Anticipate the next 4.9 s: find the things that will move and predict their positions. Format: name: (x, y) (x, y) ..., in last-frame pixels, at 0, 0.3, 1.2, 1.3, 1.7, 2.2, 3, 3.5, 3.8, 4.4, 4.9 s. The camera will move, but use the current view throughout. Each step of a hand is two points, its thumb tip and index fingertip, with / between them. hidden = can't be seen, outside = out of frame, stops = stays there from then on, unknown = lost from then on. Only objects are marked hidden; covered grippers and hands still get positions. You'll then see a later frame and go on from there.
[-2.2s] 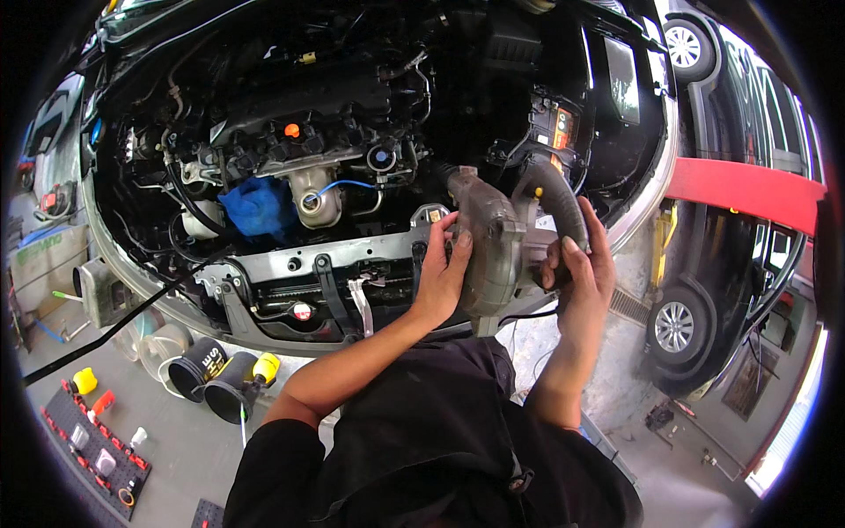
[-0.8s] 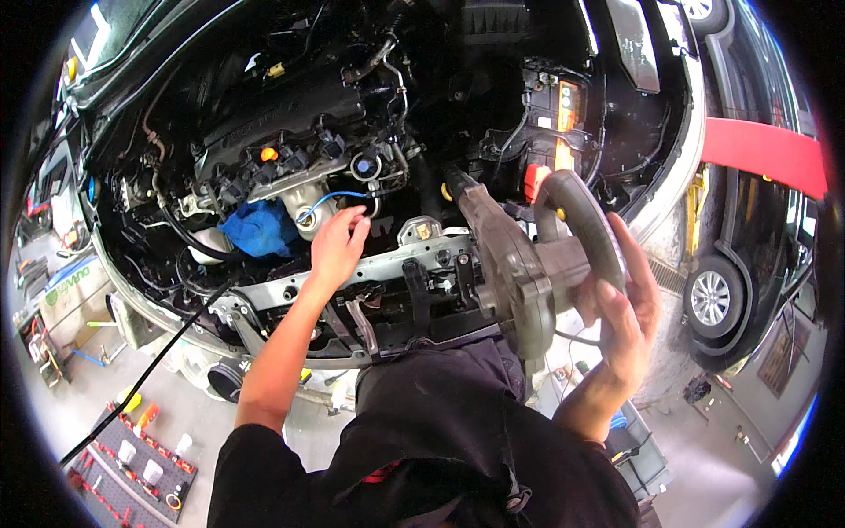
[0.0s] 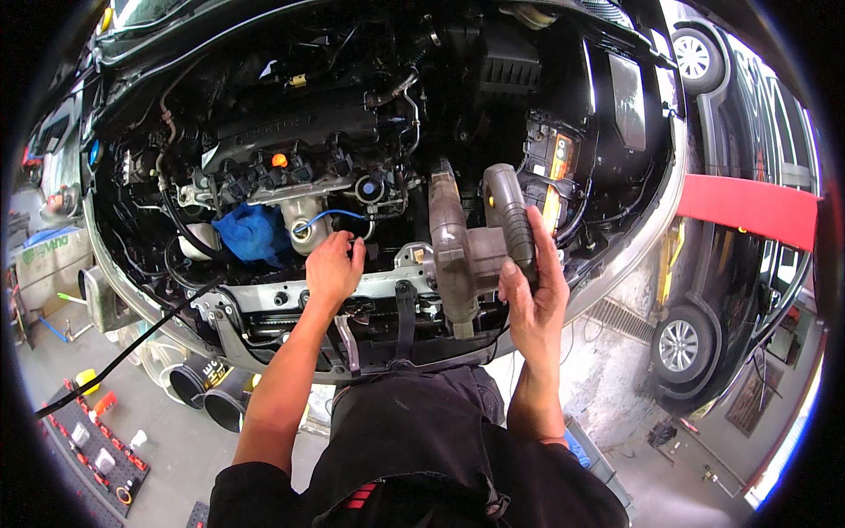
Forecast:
gray handheld electric air blower: (471, 256) (464, 248) (488, 225) (489, 217) (477, 223) (456, 205) (456, 197) (504, 216) (510, 260) (510, 249) (494, 232)
right hand: (504, 266)/(527, 215) (495, 262)/(522, 211) (527, 263)/(565, 216) (521, 260)/(558, 210) (496, 263)/(538, 213) (494, 251)/(527, 193) (473, 240)/(518, 198) (517, 285)/(579, 244) (536, 313)/(587, 270) (534, 282)/(579, 248) (523, 253)/(567, 220)

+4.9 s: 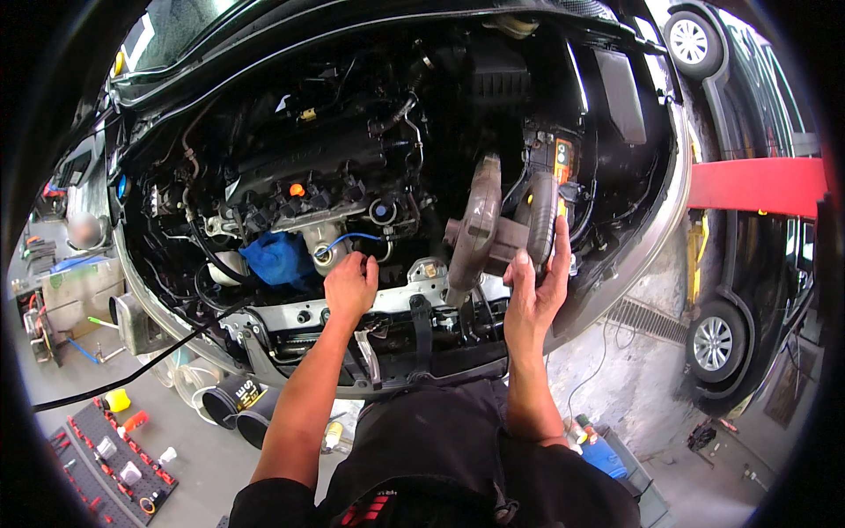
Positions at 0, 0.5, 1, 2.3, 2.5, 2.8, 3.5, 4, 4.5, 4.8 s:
gray handheld electric air blower: (492, 240) (542, 206) (514, 169) (509, 169) (516, 157) (570, 185) (638, 286) (668, 205) (705, 240) (713, 287)
left hand: (372, 260)/(364, 267) (371, 256)/(363, 265) (369, 257)/(362, 265) (370, 257)/(362, 264) (367, 257)/(360, 263) (364, 255)/(355, 265) (355, 247)/(346, 250) (323, 343)/(313, 333) (351, 400)/(347, 402) (350, 399)/(351, 401)
right hand: (521, 257)/(563, 221) (576, 262)/(627, 219) (537, 217)/(579, 174) (526, 213)/(582, 178) (546, 193)/(593, 157) (592, 223)/(634, 193) (646, 315)/(680, 279) (675, 222)/(710, 202) (737, 258)/(749, 237) (761, 295)/(769, 265)

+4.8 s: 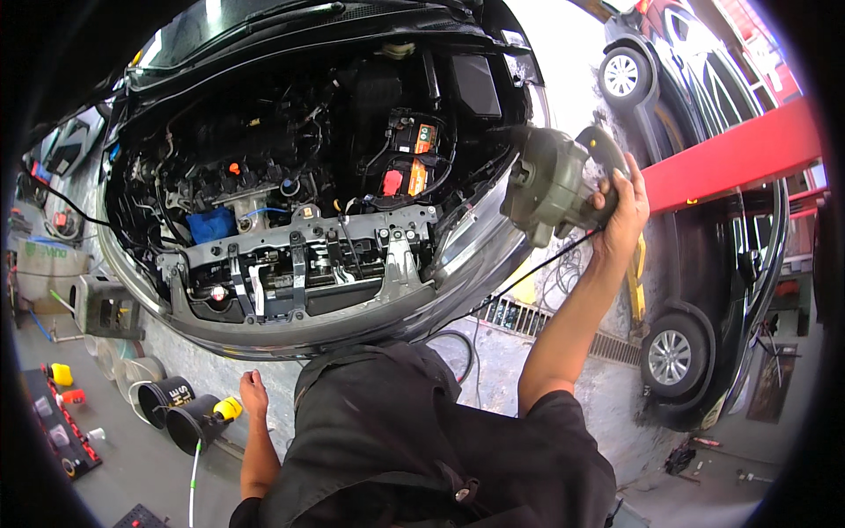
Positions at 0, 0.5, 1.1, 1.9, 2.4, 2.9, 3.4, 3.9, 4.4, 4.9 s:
gray handheld electric air blower: (558, 185) (517, 132) (535, 128) (532, 200) (535, 193) (520, 138) (518, 115) (522, 108) (525, 111) (524, 118)
left hand: (254, 369)/(256, 376) (255, 354)/(255, 360) (265, 360)/(264, 365) (263, 358)/(266, 364) (268, 361)/(272, 368) (271, 361)/(273, 367) (268, 368)/(270, 375) stops
right hand: (615, 169)/(626, 151) (574, 127)/(588, 108) (587, 133)/(603, 114) (591, 165)/(591, 137) (582, 148)/(581, 123) (539, 80)/(537, 68) (524, 44)/(521, 40) (528, 38)/(530, 33) (534, 38)/(535, 29) (550, 70)/(552, 57)

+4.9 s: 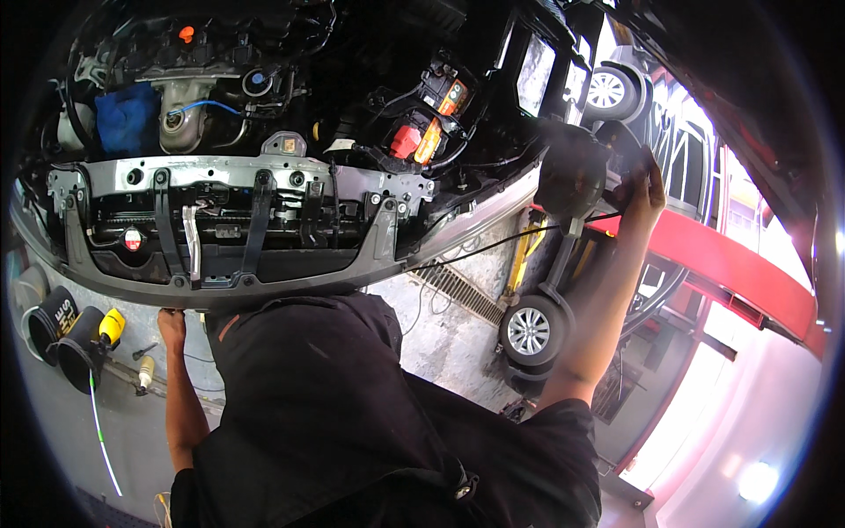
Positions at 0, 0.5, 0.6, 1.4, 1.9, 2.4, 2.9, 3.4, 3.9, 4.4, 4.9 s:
gray handheld electric air blower: (581, 169) (575, 189) (577, 197) (567, 175) (585, 184) (589, 182) (604, 205) (600, 246) (579, 279) (554, 332) (527, 356)
right hand: (638, 164)/(643, 147) (637, 201)/(641, 187) (641, 205)/(645, 189) (624, 172)/(632, 155) (645, 170)/(650, 151) (650, 159)/(652, 142) (673, 178)/(677, 157) (678, 210)/(678, 183) (664, 239)/(657, 204) (642, 296)/(637, 251) (609, 333)/(606, 290)

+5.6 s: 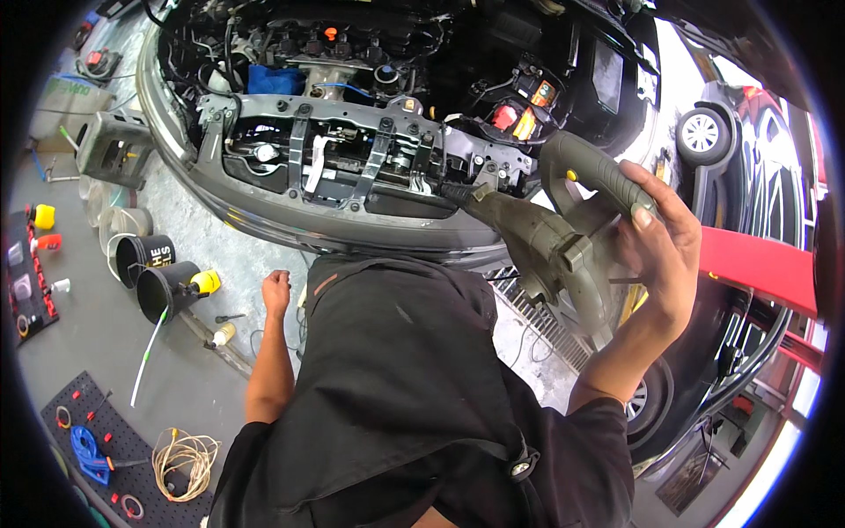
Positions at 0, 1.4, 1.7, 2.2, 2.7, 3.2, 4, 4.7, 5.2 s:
gray handheld electric air blower: (558, 248) (447, 213) (384, 200) (259, 196) (245, 194) (231, 170) (185, 132) (310, 52) (262, 25)
left hand: (284, 272)/(287, 273) (289, 278)/(291, 280) (282, 275)/(285, 278) (247, 264)/(250, 267) (231, 253)/(235, 257) (234, 242)/(238, 246) (230, 245)/(234, 249) (180, 125)/(166, 119) (182, 130)/(168, 125)
right hand: (638, 208)/(624, 167) (527, 163)/(513, 114) (475, 137)/(474, 83) (293, 133)/(306, 86) (271, 114)/(293, 74) (260, 105)/(284, 62) (210, 85)/(231, 49) outside outside

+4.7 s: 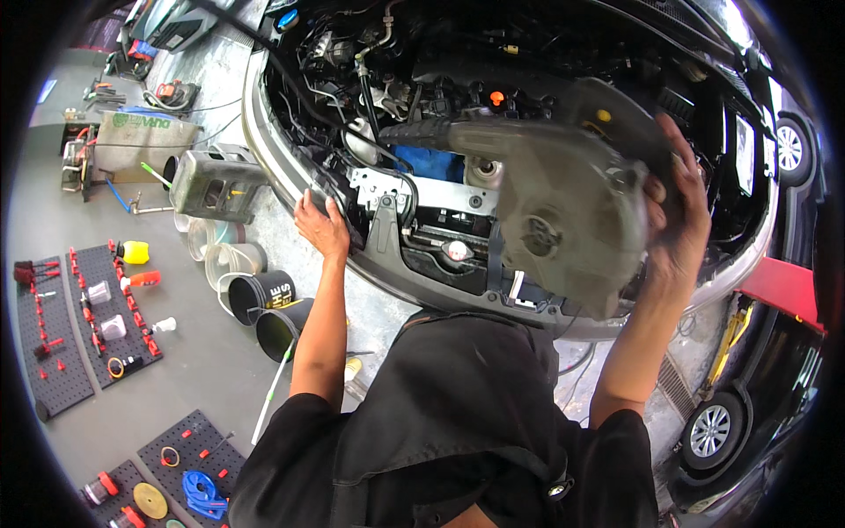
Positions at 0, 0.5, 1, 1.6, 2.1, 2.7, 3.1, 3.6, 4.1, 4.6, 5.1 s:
gray handheld electric air blower: (570, 205) (454, 111) (433, 107) (436, 100) (410, 88) (401, 100) (401, 96) (433, 94) (489, 85) (483, 90) (404, 73)
right hand: (683, 164)/(662, 119) (511, 52)/(492, 40) (491, 55)/(477, 45) (471, 33)/(451, 25) (468, 36)/(451, 25) (443, 42)/(430, 33) (441, 39)/(431, 28) (477, 22)/(458, 18) (539, 4)/outside (544, 16)/(524, 16) (466, 48)/(461, 30)

